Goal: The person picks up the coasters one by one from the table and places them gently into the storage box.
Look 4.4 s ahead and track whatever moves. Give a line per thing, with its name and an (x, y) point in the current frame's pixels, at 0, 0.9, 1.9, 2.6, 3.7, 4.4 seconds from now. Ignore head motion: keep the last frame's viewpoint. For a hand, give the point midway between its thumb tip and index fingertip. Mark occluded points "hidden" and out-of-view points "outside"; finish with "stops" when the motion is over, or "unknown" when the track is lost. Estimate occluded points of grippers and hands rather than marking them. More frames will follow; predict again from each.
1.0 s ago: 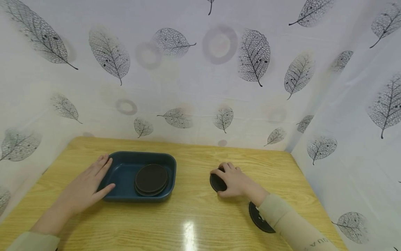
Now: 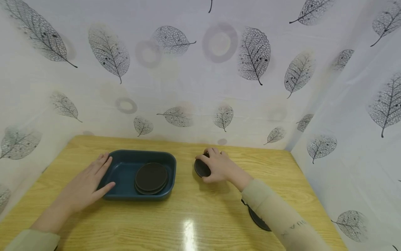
round black coaster: (206, 166) (178, 151) (149, 166) (148, 175) stops
right hand: (199, 168) (171, 155) (141, 170) (137, 175) (152, 177) (177, 181)

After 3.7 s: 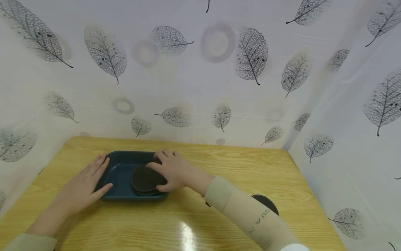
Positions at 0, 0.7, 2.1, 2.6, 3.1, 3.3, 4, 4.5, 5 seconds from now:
round black coaster: (263, 211) (263, 211) (263, 211) (263, 211) (263, 211) (263, 211) (261, 212) (252, 201) (228, 185)
right hand: (150, 177) (175, 182) (230, 205) (241, 211) (244, 214) (246, 215) (247, 214) (240, 202) (218, 187)

